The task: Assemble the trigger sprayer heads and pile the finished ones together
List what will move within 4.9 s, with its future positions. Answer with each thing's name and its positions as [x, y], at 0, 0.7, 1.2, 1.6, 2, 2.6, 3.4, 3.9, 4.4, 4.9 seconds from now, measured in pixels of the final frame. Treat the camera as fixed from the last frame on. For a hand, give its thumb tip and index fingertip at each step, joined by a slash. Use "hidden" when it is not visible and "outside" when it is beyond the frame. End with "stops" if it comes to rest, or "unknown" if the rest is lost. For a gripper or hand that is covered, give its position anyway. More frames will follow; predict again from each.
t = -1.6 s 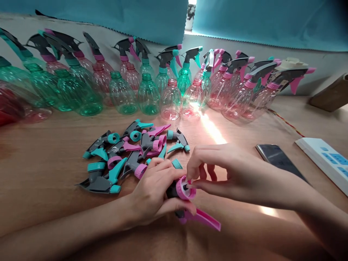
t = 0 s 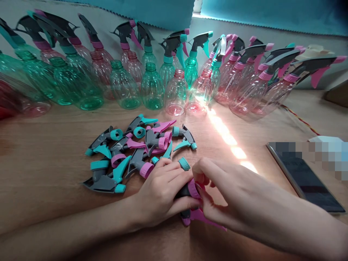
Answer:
pink and grey trigger sprayer head: [189, 197] [189, 192] [185, 189] [185, 189] [185, 190] [186, 192] [188, 191] [186, 193] [185, 185] [178, 172]
small white gasket: hidden hidden [198, 181] [193, 182] [193, 184] [195, 187] [194, 183] [192, 180] [190, 178] [180, 169]
left hand: [206, 204]/[193, 188] [203, 200]/[199, 175] [197, 191]/[197, 173] [198, 192]/[198, 172] [196, 190]/[196, 177] [198, 193]/[197, 180] [199, 193]/[194, 182] [202, 199]/[195, 185] [201, 191]/[195, 172] [198, 179]/[181, 161]

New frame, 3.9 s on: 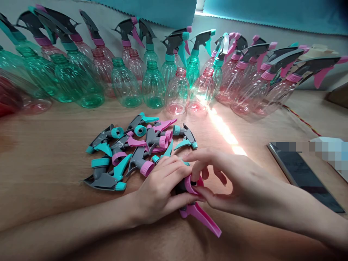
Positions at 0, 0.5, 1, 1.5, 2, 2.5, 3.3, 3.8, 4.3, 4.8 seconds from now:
pink and grey trigger sprayer head: [186, 191] [186, 183] [179, 171] [138, 139] [134, 135] [134, 135] [130, 129] [128, 130] [125, 129] [114, 126]
teal and grey trigger sprayer head: [184, 161] [184, 161] [184, 161] [184, 161] [162, 175] [137, 175] [133, 179] [128, 178] [119, 187] [133, 181]
small white gasket: [193, 179] [191, 176] [181, 168] hidden hidden hidden hidden hidden hidden hidden
teal and grey trigger sprayer head: [104, 180] [104, 180] [104, 180] [104, 180] [96, 189] [96, 182] [96, 180] [93, 183] [97, 182] [75, 177]
teal and grey trigger sprayer head: [188, 135] [188, 135] [188, 135] [188, 135] [177, 138] [151, 136] [149, 139] [154, 136] [142, 138] [157, 140]
pink and grey trigger sprayer head: [139, 159] [139, 159] [139, 159] [139, 159] [139, 159] [114, 167] [117, 167] [113, 171] [113, 172] hidden
left hand: [202, 198]/[196, 183] [202, 190]/[196, 171] [199, 178]/[182, 160] [153, 146]/[143, 134] [113, 141]/[114, 127] [108, 147]/[102, 124] [130, 144]/[131, 124] [130, 147]/[130, 123] [125, 147]/[127, 129] [121, 193]/[132, 180]
right hand: [203, 191]/[184, 167] [200, 178]/[191, 159] [204, 150]/[202, 137] [187, 167]/[186, 135] [167, 193]/[170, 139] [135, 194]/[143, 138] [139, 185]/[140, 147] [129, 182]/[133, 146] [130, 176]/[127, 148] [148, 191]/[146, 170]

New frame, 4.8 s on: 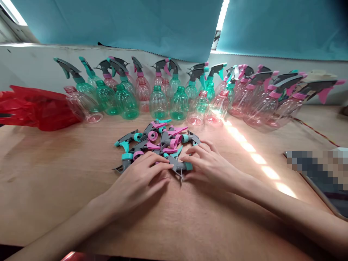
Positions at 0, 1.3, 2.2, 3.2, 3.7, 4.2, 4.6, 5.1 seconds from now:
teal and grey trigger sprayer head: [179, 166] [186, 156] [202, 163] [199, 161] [204, 165] [200, 166] [200, 169] [203, 171]
small white gasket: hidden hidden hidden [208, 162] [208, 169] [201, 169] [203, 172] [206, 175]
teal and grey trigger sprayer head: [193, 138] [194, 140] [200, 137] stops
left hand: [166, 177]/[172, 169] [192, 164]/[188, 153] [210, 161]/[210, 162] [211, 172]/[213, 157] [207, 175]/[210, 165] [210, 179]/[207, 165] [210, 184]/[211, 168] [211, 181]/[210, 172]
right hand: [185, 178]/[181, 163] [196, 162]/[190, 149] [218, 163]/[221, 152] [215, 165]/[209, 146] [217, 172]/[206, 154] [208, 165]/[210, 158] [207, 169]/[205, 162] [213, 176]/[209, 161]

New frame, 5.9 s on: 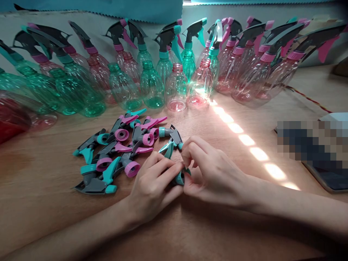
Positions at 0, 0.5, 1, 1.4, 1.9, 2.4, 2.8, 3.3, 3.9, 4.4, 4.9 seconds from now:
teal and grey trigger sprayer head: [179, 176] [182, 171] [185, 175] [183, 173] [183, 172] [181, 172] [182, 173] [185, 173] [185, 175] [187, 178] [187, 177]
left hand: [180, 176]/[184, 172] [185, 182]/[186, 171] [190, 184]/[189, 176] [183, 179]/[187, 173] [184, 178]/[186, 174] [179, 174]/[185, 167] [179, 175]/[186, 168] [180, 176]/[186, 169] [183, 177]/[186, 171] [183, 179]/[187, 178] [184, 180]/[187, 181]
right hand: [189, 174]/[186, 169] [190, 179]/[191, 174] [193, 182]/[201, 177] [190, 185]/[197, 174] [193, 182]/[198, 176] [184, 183]/[196, 170] [184, 185]/[194, 170] [188, 180]/[186, 169] [187, 182]/[186, 169] [191, 188]/[180, 173] [191, 187]/[183, 177]

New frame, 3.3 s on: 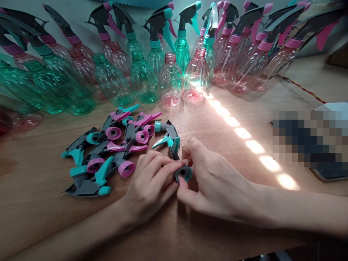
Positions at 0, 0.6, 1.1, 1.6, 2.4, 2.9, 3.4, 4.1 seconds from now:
small white gasket: [183, 173] hidden hidden hidden hidden hidden [185, 171] [193, 159]
left hand: [176, 174]/[182, 167] [179, 176]/[182, 169] [179, 178]/[183, 176] [180, 178]/[183, 179] [177, 173]/[179, 168] [181, 176]/[183, 167] [181, 173]/[182, 163] [184, 178]/[183, 167]
right hand: [184, 178]/[182, 167] [183, 180]/[181, 167] [188, 187]/[175, 172] [188, 185]/[178, 176] [187, 174]/[187, 176] [197, 181]/[191, 190] [196, 176]/[194, 190] [196, 158]/[198, 162]

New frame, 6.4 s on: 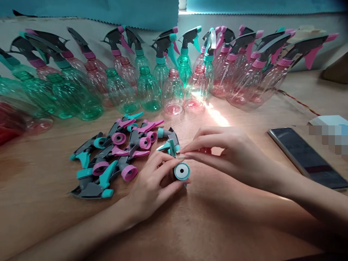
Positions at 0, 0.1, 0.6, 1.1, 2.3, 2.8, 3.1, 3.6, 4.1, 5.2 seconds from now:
teal and grey trigger sprayer head: [179, 169] [179, 170] [178, 173] [177, 178] [179, 179] [175, 176] [177, 174] [177, 171] [177, 178] [232, 127]
small white gasket: [182, 171] [183, 172] [181, 176] [182, 179] [183, 179] [179, 177] [181, 176] [179, 173] [185, 177] hidden
left hand: [184, 177]/[187, 163] [184, 178]/[187, 163] [185, 183]/[185, 169] [186, 186]/[184, 170] [188, 186]/[187, 174] [188, 185]/[185, 171] [189, 184]/[184, 168] [187, 180]/[182, 165] [189, 187]/[179, 170] [181, 181]/[185, 178]
right hand: [189, 159]/[183, 160] [192, 163]/[185, 163] [191, 176]/[185, 177] [193, 182]/[186, 184] [188, 182]/[186, 185] [185, 183]/[184, 180] [189, 177]/[185, 177] [186, 181]/[188, 165] [179, 189]/[179, 168] [228, 127]/[232, 123]

